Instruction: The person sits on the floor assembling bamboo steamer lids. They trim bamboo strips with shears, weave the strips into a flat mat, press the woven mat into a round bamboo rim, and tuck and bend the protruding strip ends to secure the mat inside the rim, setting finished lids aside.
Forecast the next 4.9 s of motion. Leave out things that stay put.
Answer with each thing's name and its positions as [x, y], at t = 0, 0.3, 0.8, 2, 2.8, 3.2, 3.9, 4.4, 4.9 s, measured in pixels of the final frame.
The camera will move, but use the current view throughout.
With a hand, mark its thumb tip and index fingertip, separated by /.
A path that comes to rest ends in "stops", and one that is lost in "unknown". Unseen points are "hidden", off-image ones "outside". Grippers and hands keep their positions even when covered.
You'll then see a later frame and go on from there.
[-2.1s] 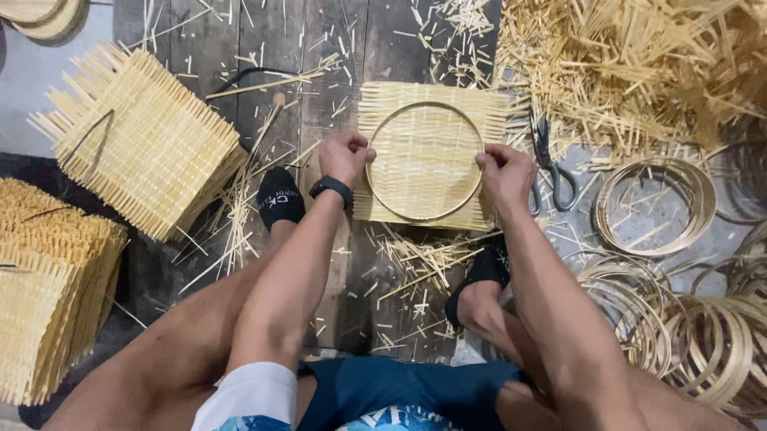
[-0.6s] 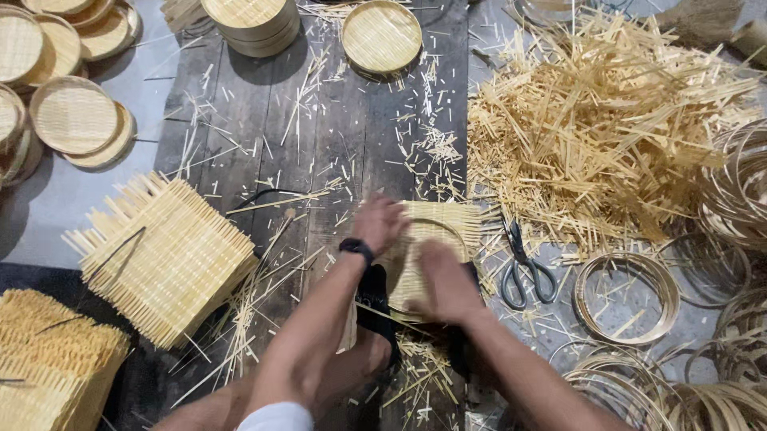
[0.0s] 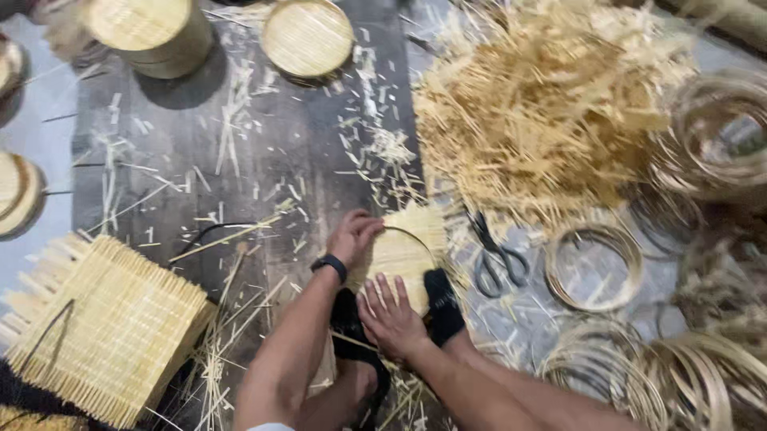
large metal shears: [491, 251] [491, 251] [491, 251] [492, 282] [454, 269] [449, 265] [441, 262] [450, 261] [450, 263]
woven bamboo mat: [401, 261] [395, 282] [388, 278] [398, 275] [398, 279] [398, 284] stops
thin bamboo rim hoop: [395, 273] [395, 282] [388, 278] [394, 276] [396, 280] [397, 284] stops
left hand: [378, 226]/[379, 220] [374, 228]/[377, 226] [381, 230]/[370, 236] [400, 296]/[407, 254] [428, 293]/[403, 259] [420, 306]/[408, 265] [402, 326]/[415, 282] [423, 309]/[402, 258] [407, 326]/[417, 273]
right hand: [365, 325]/[359, 293] [385, 264]/[384, 241] [418, 209]/[411, 212] [482, 302]/[493, 305] [471, 287]/[485, 269] [465, 278]/[480, 265] [459, 275]/[475, 256] [469, 276]/[479, 262] [464, 268]/[476, 254]

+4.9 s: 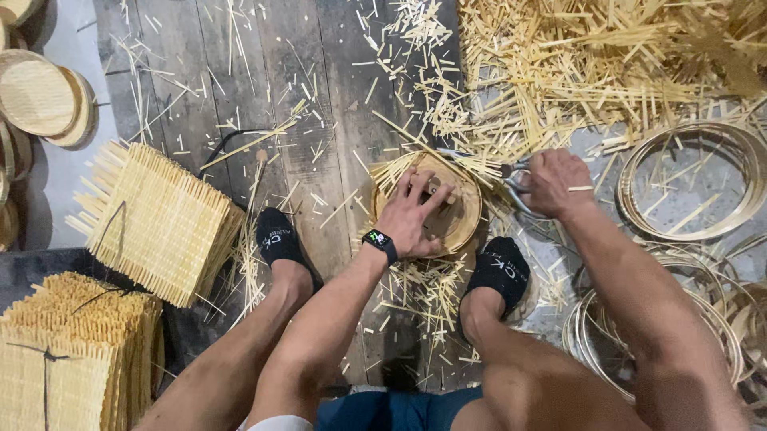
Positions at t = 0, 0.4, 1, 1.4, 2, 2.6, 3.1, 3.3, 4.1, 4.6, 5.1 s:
large metal shears: [501, 175] [494, 173] [489, 177] [486, 181] [506, 211] [499, 185] [481, 174] [486, 177] [546, 158] stops
woven bamboo mat: [427, 204] [423, 202] [421, 212] [417, 212] [423, 209] [429, 209] [428, 216] [424, 213] [430, 224] stops
thin bamboo rim hoop: [427, 204] [424, 202] [421, 213] [417, 213] [423, 210] [429, 210] [428, 216] [424, 213] [430, 224] stops
round wooden mold with block handle: [428, 204] [425, 200] [422, 213] [418, 213] [424, 209] [429, 210] [430, 216] [425, 214] [426, 232] [430, 229] [430, 227]
bunch of long bamboo offcuts: hidden hidden [407, 105] [410, 118] [410, 118] [410, 118] [410, 118] [410, 118] [410, 118] [416, 120] hidden
left hand: [436, 243]/[451, 185] [458, 206]/[419, 173] [441, 248]/[445, 202] [447, 244]/[442, 194] [460, 214]/[399, 181] [459, 236]/[437, 175] [431, 249]/[463, 199] [420, 249]/[457, 211] [428, 171]/[421, 171] [423, 147]/[405, 135] [446, 147]/[427, 127]
right hand: [516, 182]/[535, 164] [512, 191]/[529, 160] [513, 190]/[527, 175] [506, 183]/[518, 172] [515, 220]/[533, 218] [516, 193]/[531, 175] [513, 192]/[527, 168] [515, 189]/[527, 171] [496, 209]/[512, 192] [469, 208]/[476, 207] [472, 228]/[474, 225]

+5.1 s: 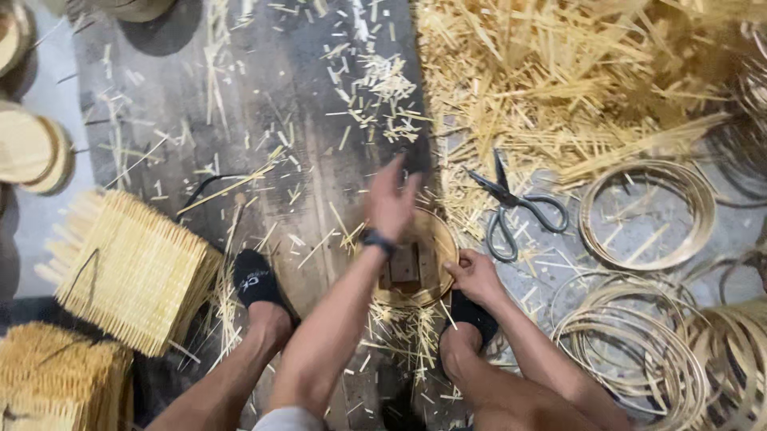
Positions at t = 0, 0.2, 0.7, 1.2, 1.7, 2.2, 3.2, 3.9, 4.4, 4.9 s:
woven bamboo mat: [409, 257] [406, 252] [406, 235] [403, 221] [408, 220] [378, 239] hidden hidden hidden hidden
thin bamboo rim hoop: [409, 257] [406, 252] [406, 235] [403, 221] [408, 220] [378, 239] hidden hidden hidden hidden
round wooden mold with block handle: [406, 261] [405, 256] [403, 229] [404, 220] [423, 227] [463, 234] [380, 213] [380, 213] [380, 213] hidden
small batch of woven bamboo mats: [127, 271] [127, 271] [127, 271] [127, 271] [127, 271] [127, 271] [127, 247] [189, 185] [194, 186] [188, 207]
woven bamboo mat: hidden hidden hidden hidden hidden hidden hidden hidden [176, 193] [349, 232]
left hand: [416, 187]/[398, 168] [367, 230]/[363, 228] [366, 241]/[371, 235] [386, 259]/[386, 255] [397, 210]/[402, 200] [336, 240]/[332, 235] [190, 263]/[171, 253] [217, 209]/[209, 195] [228, 226]/[214, 211] [370, 291]/[377, 265]
right hand: [446, 261]/[448, 258] [447, 256]/[447, 255] [452, 250]/[447, 252] [443, 249]/[440, 254] [420, 245]/[440, 215] [489, 248]/[478, 221] [451, 232]/[449, 236] [456, 243]/[448, 247] [456, 244]/[448, 248] [446, 209]/[436, 205]

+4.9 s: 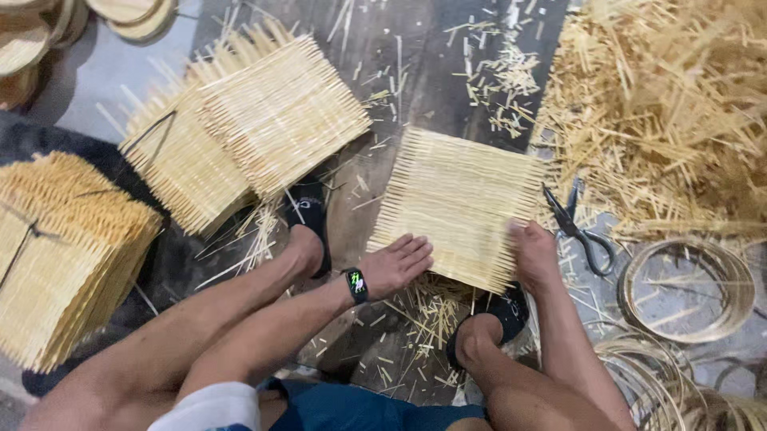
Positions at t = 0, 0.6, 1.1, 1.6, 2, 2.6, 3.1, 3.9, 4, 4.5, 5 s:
woven bamboo mat: [458, 208] [445, 218] [451, 213] stops
thin bamboo rim hoop: hidden hidden [680, 307] [644, 288] [571, 355] [504, 297] [484, 257] [450, 210] stops
left hand: [416, 270]/[434, 250] [378, 211]/[376, 202] [355, 188]/[329, 163] [580, 288]/[595, 257] [510, 241]/[537, 248] [476, 169]/[478, 222] [453, 161]/[445, 185] [397, 190]/[395, 186] [398, 190]/[395, 185] [398, 196]/[393, 190] [399, 201]/[393, 195]
right hand: [515, 225]/[504, 218] [483, 238]/[495, 231] [621, 319]/[624, 315] [645, 303]/[640, 296] [550, 280]/[571, 257] [507, 221]/[518, 208] [559, 201]/[532, 215] [506, 216]/[514, 207] stops

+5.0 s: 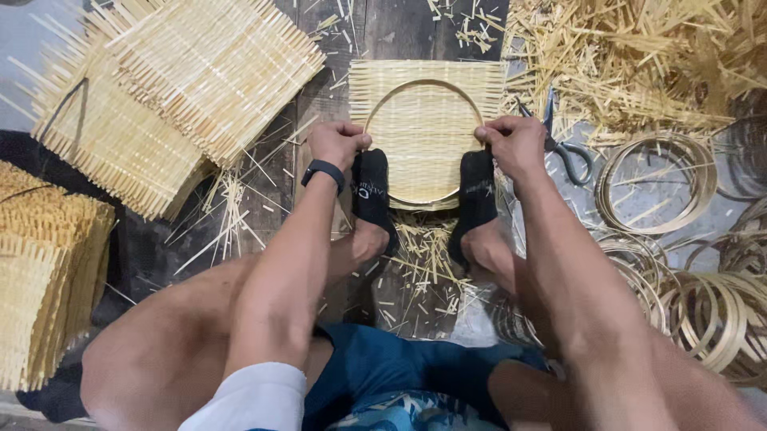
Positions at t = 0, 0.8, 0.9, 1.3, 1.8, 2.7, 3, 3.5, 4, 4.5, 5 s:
large metal shears: [554, 144] [554, 144] [554, 144] [554, 144] [554, 144] [554, 144] [554, 144] [524, 158] [534, 202] [500, 198] [500, 169]
round wooden mold with block handle: hidden hidden hidden hidden hidden hidden hidden [415, 141] [437, 142] [435, 154] [438, 157]
woven bamboo mat: [425, 132] [440, 129] [439, 128] [444, 137] [424, 168] [412, 172] [428, 161] [432, 148] [453, 134] [440, 146] [446, 150]
thin bamboo rim hoop: [424, 141] [435, 149] [437, 146] [431, 158] [412, 173] [397, 174] [414, 158] [414, 145] [436, 139] [433, 151] [438, 154]
left hand: [368, 139]/[361, 133] [428, 96]/[427, 86] [426, 95]/[426, 86] [422, 91]/[420, 90] [402, 102]/[398, 111] [385, 102]/[369, 121] [421, 114]/[408, 111] [403, 195]/[394, 151] [443, 177]/[449, 119] [451, 181]/[440, 129] [455, 180]/[436, 117]
right hand: [480, 129]/[486, 126] [393, 213]/[397, 168] [394, 213]/[396, 166] [384, 202]/[385, 168] [430, 106]/[430, 103] [441, 110]/[432, 135] [541, 139]/[556, 144] [515, 193]/[555, 171] [519, 211]/[535, 219] [483, 183]/[485, 198] [505, 185]/[531, 177]

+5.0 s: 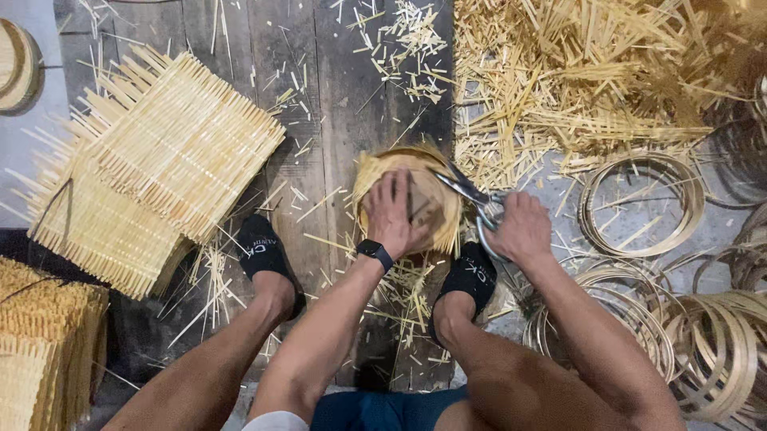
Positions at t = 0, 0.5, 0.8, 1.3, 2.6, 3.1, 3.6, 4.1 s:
large metal shears: [479, 201] [477, 192] [464, 187] [484, 191] [464, 186] [477, 195] [479, 189] [459, 180]
thin bamboo rim hoop: [407, 199] [406, 204] [406, 214] [408, 207] [409, 209] [399, 206] [400, 203] [405, 213]
left hand: [430, 221]/[399, 165] [409, 238]/[414, 172] [413, 242]/[424, 175] [418, 233]/[406, 173] [414, 246]/[404, 174] [420, 242]/[406, 173] [399, 234]/[407, 176] [389, 224]/[428, 196]
right hand: [482, 218]/[508, 207] [490, 200]/[506, 187] [488, 203]/[503, 187] [494, 198]/[508, 185] [484, 198]/[507, 185] [490, 199]/[503, 197] [486, 201]/[507, 194] [481, 198]/[499, 181]

